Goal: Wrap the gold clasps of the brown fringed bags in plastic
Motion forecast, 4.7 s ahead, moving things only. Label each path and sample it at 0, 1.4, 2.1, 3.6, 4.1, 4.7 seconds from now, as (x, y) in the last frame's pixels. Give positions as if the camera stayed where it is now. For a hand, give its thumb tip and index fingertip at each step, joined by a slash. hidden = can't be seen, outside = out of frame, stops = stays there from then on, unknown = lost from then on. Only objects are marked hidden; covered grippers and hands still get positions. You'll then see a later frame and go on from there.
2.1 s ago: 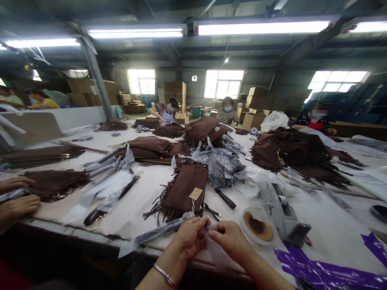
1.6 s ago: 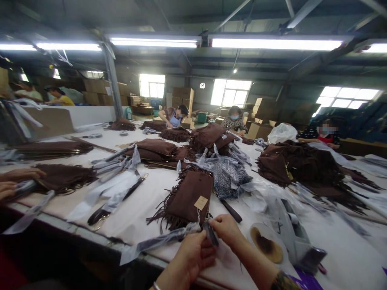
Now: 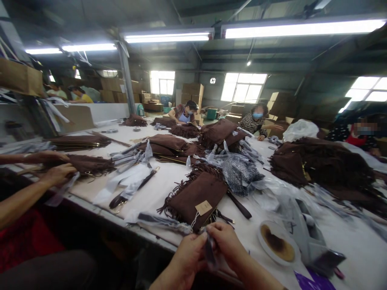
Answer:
clear plastic sleeve: (211, 251) (202, 242) (203, 246) hidden hidden (204, 237)
left hand: (209, 230)/(211, 238) (204, 232)/(206, 244) (206, 242)/(207, 247) unknown
right hand: (206, 226)/(207, 233) (206, 232)/(199, 234) (207, 240)/(209, 241) (342, 232)/(335, 239) (346, 255)/(343, 264) (307, 277)/outside

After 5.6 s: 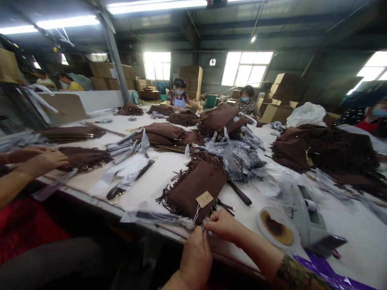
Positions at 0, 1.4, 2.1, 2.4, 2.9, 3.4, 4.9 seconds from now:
brown fringed bag: (197, 190) (196, 193) (195, 191) (196, 191) (196, 190) (197, 188) (295, 154)
clear plastic sleeve: (204, 228) (211, 232) (221, 237) (212, 232) (211, 234) (215, 227) hidden
left hand: (205, 231)/(209, 238) (213, 227)/(214, 241) (212, 232)/(214, 238) (210, 232)/(208, 238) (217, 240)/(216, 242) (198, 216)/(205, 206) (293, 176)/(295, 168)
right hand: (207, 226)/(214, 230) (214, 228)/(214, 235) (217, 233)/(217, 239) (216, 234)/(219, 244) (215, 241)/(214, 246) (215, 227)/(216, 239) unknown

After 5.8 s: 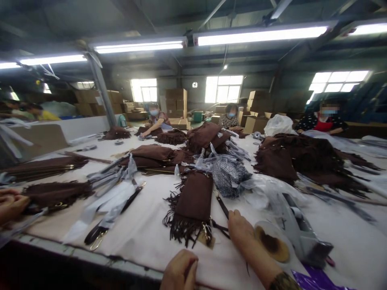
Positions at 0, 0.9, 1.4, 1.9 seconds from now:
left hand: (194, 262)/(199, 267) (202, 216)/(199, 223) (193, 211)/(189, 218) (192, 220)/(186, 222)
right hand: (234, 220)/(230, 219) (224, 232)/(218, 230) (211, 245)/(206, 239) (207, 250)/(200, 238)

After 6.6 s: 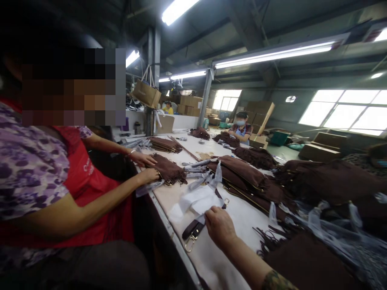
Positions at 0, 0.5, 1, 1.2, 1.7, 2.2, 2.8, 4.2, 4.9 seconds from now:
brown fringed bag: hidden (298, 249) (303, 260) (298, 279) outside outside outside outside outside
clear plastic sleeve: (206, 206) (195, 205) (216, 204) (267, 236) hidden outside hidden hidden hidden
right hand: (205, 216)/(206, 221) (175, 227)/(177, 228) (228, 204)/(235, 215) (286, 240)/(287, 253) unknown

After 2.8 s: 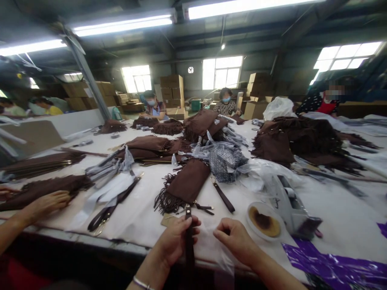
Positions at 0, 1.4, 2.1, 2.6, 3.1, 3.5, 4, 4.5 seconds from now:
clear plastic sleeve: (225, 262) (221, 274) (221, 273) (222, 270) (223, 270) (214, 244) (202, 245) (199, 246)
left hand: (193, 218)/(196, 221) (196, 217)/(194, 218) (194, 220)/(193, 222) (190, 211)/(194, 220) (191, 205)/(191, 207) (194, 203)/(193, 209) (191, 203)/(193, 211) unknown
right hand: (216, 231)/(220, 238) (210, 244)/(212, 246) (206, 246)/(200, 240) (201, 237)/(206, 241) (208, 245)/(211, 253) (195, 204)/(196, 209) (197, 219)/(200, 227) (193, 208)/(196, 217)

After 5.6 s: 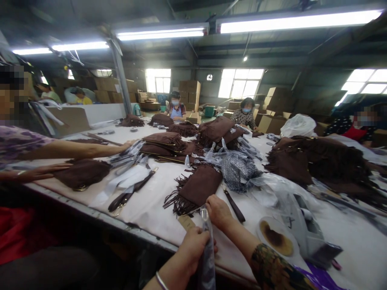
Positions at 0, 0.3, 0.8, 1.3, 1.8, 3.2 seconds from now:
clear plastic sleeve: (207, 254) (205, 251) (192, 255) (200, 229) (203, 226) hidden
left hand: (212, 235)/(210, 235) (209, 222)/(209, 227) (200, 223)/(203, 230) (205, 231)/(205, 228) (206, 232)/(205, 233) unknown
right hand: (208, 204)/(207, 206) (209, 203)/(208, 204) (208, 220)/(202, 218) (205, 221)/(197, 218) (206, 227)/(200, 228) (331, 227)/(329, 236)

